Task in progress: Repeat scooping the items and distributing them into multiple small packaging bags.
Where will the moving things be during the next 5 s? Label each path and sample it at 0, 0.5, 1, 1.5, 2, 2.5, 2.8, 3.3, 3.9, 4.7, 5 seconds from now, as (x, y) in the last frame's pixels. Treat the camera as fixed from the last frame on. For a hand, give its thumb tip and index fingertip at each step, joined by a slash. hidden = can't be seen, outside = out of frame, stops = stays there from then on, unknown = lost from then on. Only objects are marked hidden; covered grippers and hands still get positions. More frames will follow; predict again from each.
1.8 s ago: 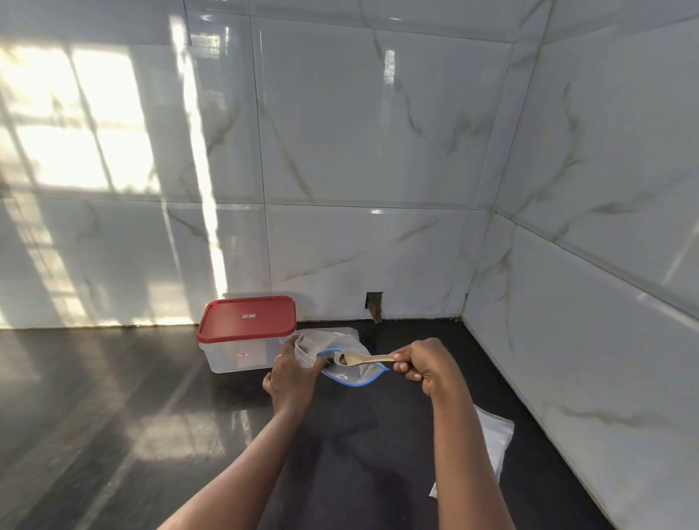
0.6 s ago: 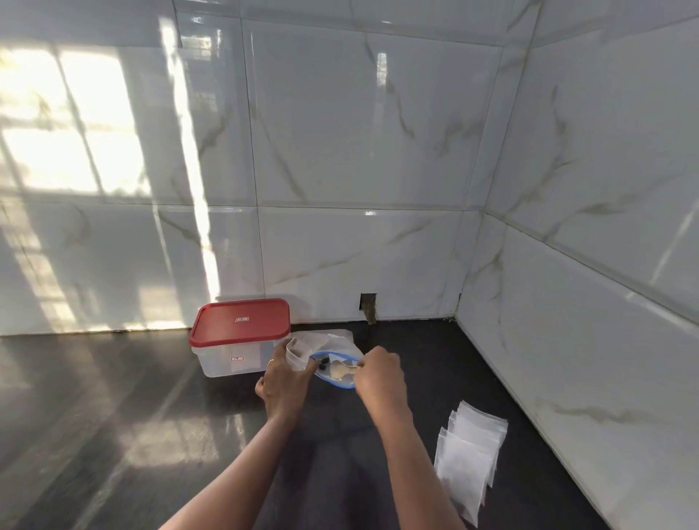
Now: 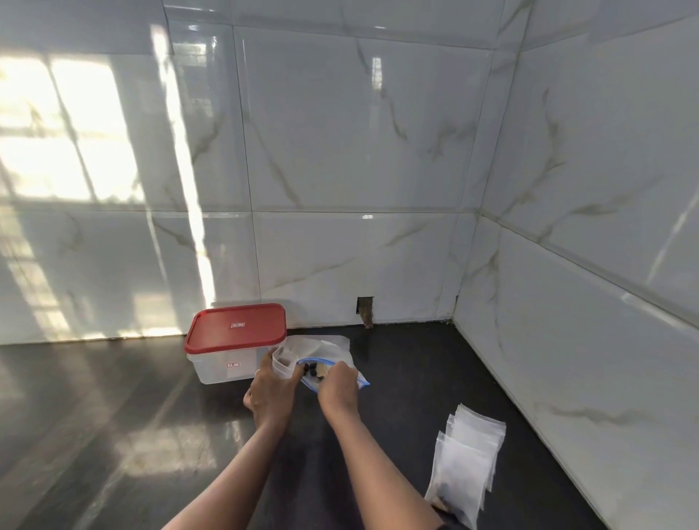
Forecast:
wooden spoon: (325, 373) (303, 377) (303, 376) (327, 374) (351, 376) (366, 371) (343, 358) (316, 351) (388, 371) (385, 389) (391, 401)
small translucent zip bag: (288, 356) (279, 358) (280, 359) (288, 359) (295, 358) (296, 358) (299, 360) (298, 358) (302, 356) (302, 355) (327, 357)
left hand: (301, 361)/(277, 350) (288, 362)/(265, 351) (290, 364)/(268, 352) (299, 363)/(277, 354) (305, 361)/(283, 352) (306, 362)/(285, 353) (310, 366)/(289, 353) (308, 365)/(284, 354) (305, 376)/(292, 365) (314, 376)/(287, 351) (341, 373)/(300, 335)
right hand: (337, 377)/(333, 373) (318, 374)/(319, 375) (322, 379)/(318, 376) (338, 378)/(342, 374) (375, 378)/(364, 377) (399, 375)/(382, 375) (372, 360)/(359, 362) (338, 342)/(335, 335) (390, 376)/(391, 361) (375, 399)/(375, 390) (343, 367)/(341, 363)

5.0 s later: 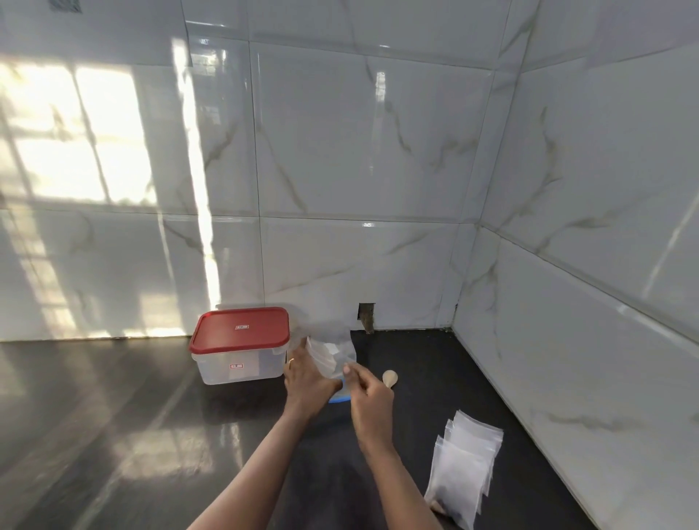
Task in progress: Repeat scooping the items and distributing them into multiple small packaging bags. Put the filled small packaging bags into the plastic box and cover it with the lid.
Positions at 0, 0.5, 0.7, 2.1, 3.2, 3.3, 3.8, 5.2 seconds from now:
large bag with blue zipper: (333, 355) (333, 355) (333, 355) (333, 355) (333, 355) (333, 355) (333, 355) (318, 363)
small translucent zip bag: (330, 360) (350, 393) (351, 395) (352, 406) (439, 492) (441, 498) (463, 518) (443, 503)
left hand: (343, 376)/(304, 338) (336, 374)/(340, 372) (333, 372)/(336, 369) (347, 377)/(349, 378) (415, 440)/(417, 441) (413, 444)/(418, 445) (436, 459)/(434, 451) (288, 414)/(292, 400)
right hand: (346, 369)/(343, 366) (358, 376)/(357, 374) (365, 379)/(367, 375) (357, 378)/(355, 375) (452, 460)/(453, 455) (456, 471)/(457, 467) (478, 491)/(483, 492) (317, 417)/(318, 381)

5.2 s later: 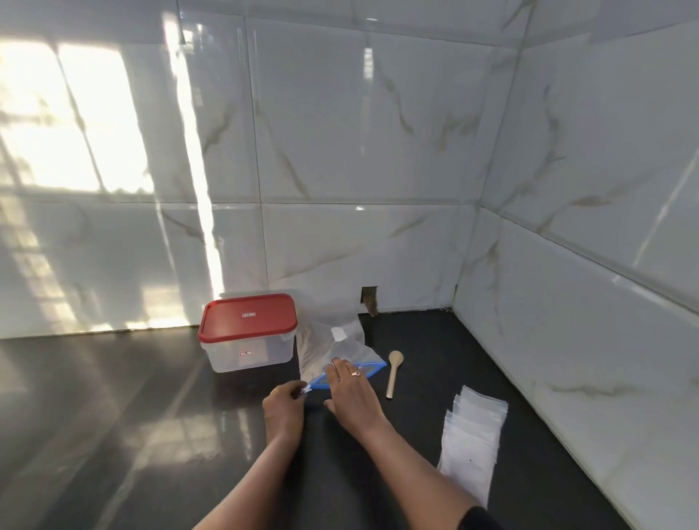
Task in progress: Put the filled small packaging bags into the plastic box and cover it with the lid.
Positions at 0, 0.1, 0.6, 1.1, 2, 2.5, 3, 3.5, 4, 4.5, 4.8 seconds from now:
large bag with blue zipper: (333, 348) (334, 345) (344, 331) (375, 345) (357, 355) (371, 363) (367, 362) (365, 356) (329, 368) stops
left hand: (302, 397)/(305, 384) (310, 390)/(312, 379) (301, 350)/(292, 339) (313, 335)/(317, 331) (304, 328)/(310, 340) (330, 379)/(330, 389) (319, 408)/(322, 404) (344, 383)/(333, 346) (312, 377)/(322, 381) (317, 417)/(326, 394) (318, 410)/(322, 391)
right hand: (331, 399)/(329, 365) (326, 394)/(327, 364) (377, 315)/(371, 316) (424, 306)/(415, 301) (397, 361)/(397, 354) (403, 370)/(407, 369) (407, 352)/(411, 344) (386, 315)/(381, 308) (367, 392)/(373, 385) (366, 397)/(370, 385) (369, 407)/(366, 385)

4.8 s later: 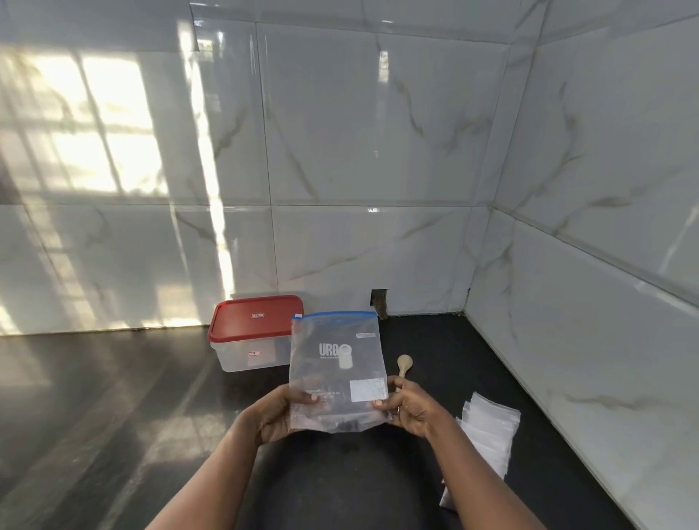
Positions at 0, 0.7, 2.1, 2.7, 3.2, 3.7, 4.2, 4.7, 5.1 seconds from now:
large bag with blue zipper: (337, 372) (352, 391) (368, 366) (362, 365) (354, 335) (352, 337) (378, 323) (380, 316) (384, 304)
left hand: (322, 412)/(327, 393) (333, 415)/(343, 401) (321, 312)/(321, 305) (335, 295)/(343, 286) (314, 285)/(323, 279) (297, 288)/(306, 281) (412, 314)/(375, 271) (358, 271)/(374, 272) (361, 301)/(357, 284)
right hand: (375, 411)/(372, 388) (371, 396)/(362, 378) (401, 307)/(400, 310) (350, 290)/(342, 285) (371, 287)/(365, 287) (407, 301)/(404, 300) (380, 269)/(384, 274) (408, 304)/(418, 292) (419, 302)/(417, 292)

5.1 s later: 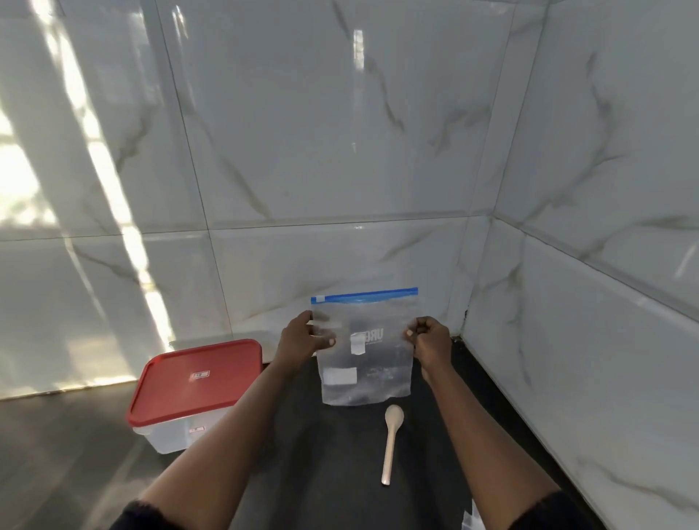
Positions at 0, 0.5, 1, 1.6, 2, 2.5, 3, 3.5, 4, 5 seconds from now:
large bag with blue zipper: (366, 348) (361, 333) (358, 341) stops
red lid: (198, 379) (198, 379) (198, 379) (203, 385) (244, 440) (258, 509) outside (282, 503) outside (244, 365)
clear plastic box: (191, 426) (191, 426) (191, 426) (206, 429) (248, 496) outside outside outside outside outside
left hand: (335, 345)/(330, 323) (327, 317)/(316, 308) (272, 317)/(258, 298) (148, 384)/(149, 386) (196, 421)/(191, 429) (210, 454)/(216, 448) outside/(217, 464) outside/(212, 465) outside/(216, 467) (215, 395)/(229, 400)
right hand: (410, 339)/(407, 328) (403, 321)/(401, 312) (367, 319)/(371, 307) (262, 378)/(256, 385) (316, 434)/(312, 439) (363, 490)/(351, 506) outside/(259, 470) outside outside (320, 321)/(320, 314)

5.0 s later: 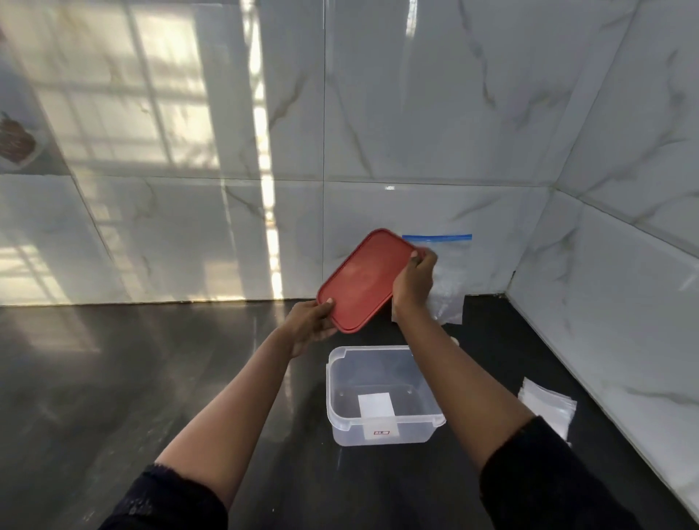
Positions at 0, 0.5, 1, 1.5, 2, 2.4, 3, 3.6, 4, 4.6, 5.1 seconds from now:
red lid: (366, 280) (322, 332) (322, 343) (311, 343) stops
small translucent zip bag: (549, 402) (549, 402) (549, 402) (549, 402) (549, 402) (543, 401) (510, 372) (408, 373) (405, 390) (411, 388) (411, 388)
small translucent zip bag: (545, 418) (545, 418) (545, 418) (545, 418) (545, 418) (534, 423) (482, 365) (361, 385) stops
left hand: (334, 303)/(339, 310) (299, 334)/(281, 335) (302, 335)/(284, 334) (417, 313)/(414, 299) (529, 395)/(526, 388) (537, 450)/(529, 426) (483, 352)/(482, 346) (360, 365)/(364, 364) (362, 372)/(362, 364) (442, 338)/(443, 336) (535, 394)/(537, 384)
right hand: (421, 254)/(416, 251) (358, 336)/(364, 334) (362, 341)/(369, 340) (447, 332)/(444, 330) (549, 401)/(543, 399) (538, 429)/(535, 419) (518, 347)/(492, 344) (414, 353)/(400, 344) (403, 368)/(391, 365) (463, 332)/(454, 333) (561, 385)/(545, 383)

